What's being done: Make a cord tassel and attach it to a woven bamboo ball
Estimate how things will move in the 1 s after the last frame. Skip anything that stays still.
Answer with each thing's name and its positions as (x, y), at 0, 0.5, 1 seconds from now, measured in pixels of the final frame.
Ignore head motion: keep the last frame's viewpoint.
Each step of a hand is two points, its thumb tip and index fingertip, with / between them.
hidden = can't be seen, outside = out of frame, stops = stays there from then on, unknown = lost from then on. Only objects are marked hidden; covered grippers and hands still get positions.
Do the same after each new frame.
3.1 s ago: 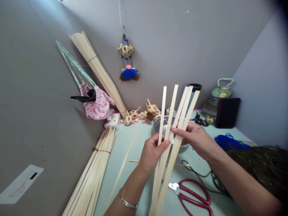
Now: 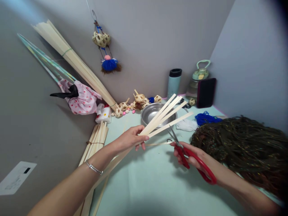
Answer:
left hand: (151, 138)/(147, 137) (153, 144)/(147, 140) (150, 138)/(144, 145)
right hand: (186, 155)/(171, 147) (182, 146)/(171, 145) (180, 152)/(174, 157)

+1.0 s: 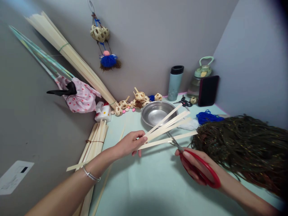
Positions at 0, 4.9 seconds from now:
handful of flat bamboo strips: (140, 143) (64, 110)
red-handled scissors: (190, 157) (176, 195)
left hand: (150, 137)/(144, 144) (65, 110)/(80, 119)
right hand: (181, 152)/(175, 157) (186, 143)/(180, 146)

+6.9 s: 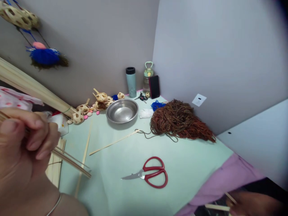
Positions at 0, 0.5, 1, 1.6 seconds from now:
handful of flat bamboo strips: hidden hidden (95, 117) (107, 102)

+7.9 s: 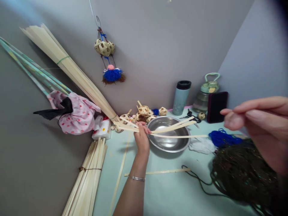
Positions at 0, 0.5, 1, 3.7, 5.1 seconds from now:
handful of flat bamboo strips: (153, 132) (160, 139) (161, 139) (167, 142) (173, 134)
left hand: (140, 122)/(145, 125) (155, 129)/(159, 131) (157, 130)/(160, 133) (163, 138)/(166, 137) (149, 129)/(149, 128)

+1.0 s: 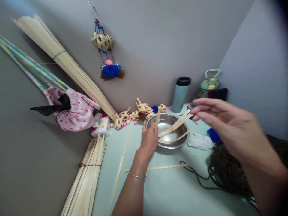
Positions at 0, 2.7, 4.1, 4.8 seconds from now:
handful of flat bamboo strips: (160, 136) (166, 138) (172, 130) (180, 121)
left hand: (156, 127)/(160, 129) (162, 135)/(165, 133) (149, 126)/(149, 125) (145, 130)/(145, 126)

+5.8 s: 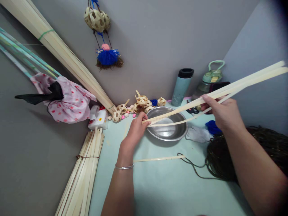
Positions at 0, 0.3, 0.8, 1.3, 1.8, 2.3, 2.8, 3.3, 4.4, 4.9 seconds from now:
handful of flat bamboo strips: (205, 102) (205, 102) (207, 104) (210, 102) (209, 103) (198, 110) (193, 114) (188, 115) (188, 113) (200, 104)
left hand: (148, 123)/(148, 121) (153, 123)/(154, 124) (153, 121)/(154, 124) (154, 123)/(155, 123) (152, 121)/(154, 120) (147, 123)/(147, 124) (150, 126)/(153, 128) (150, 121)/(149, 121) (134, 120)/(132, 123) (134, 120)/(133, 123)
right hand: (201, 97)/(203, 100) (201, 96)/(200, 96) (205, 97)/(203, 97) (211, 95)/(208, 95) (212, 95)/(209, 96) (199, 101)/(196, 99) (192, 105)/(190, 102) (187, 106)/(185, 106) (188, 103)/(186, 103) (202, 96)/(197, 96)

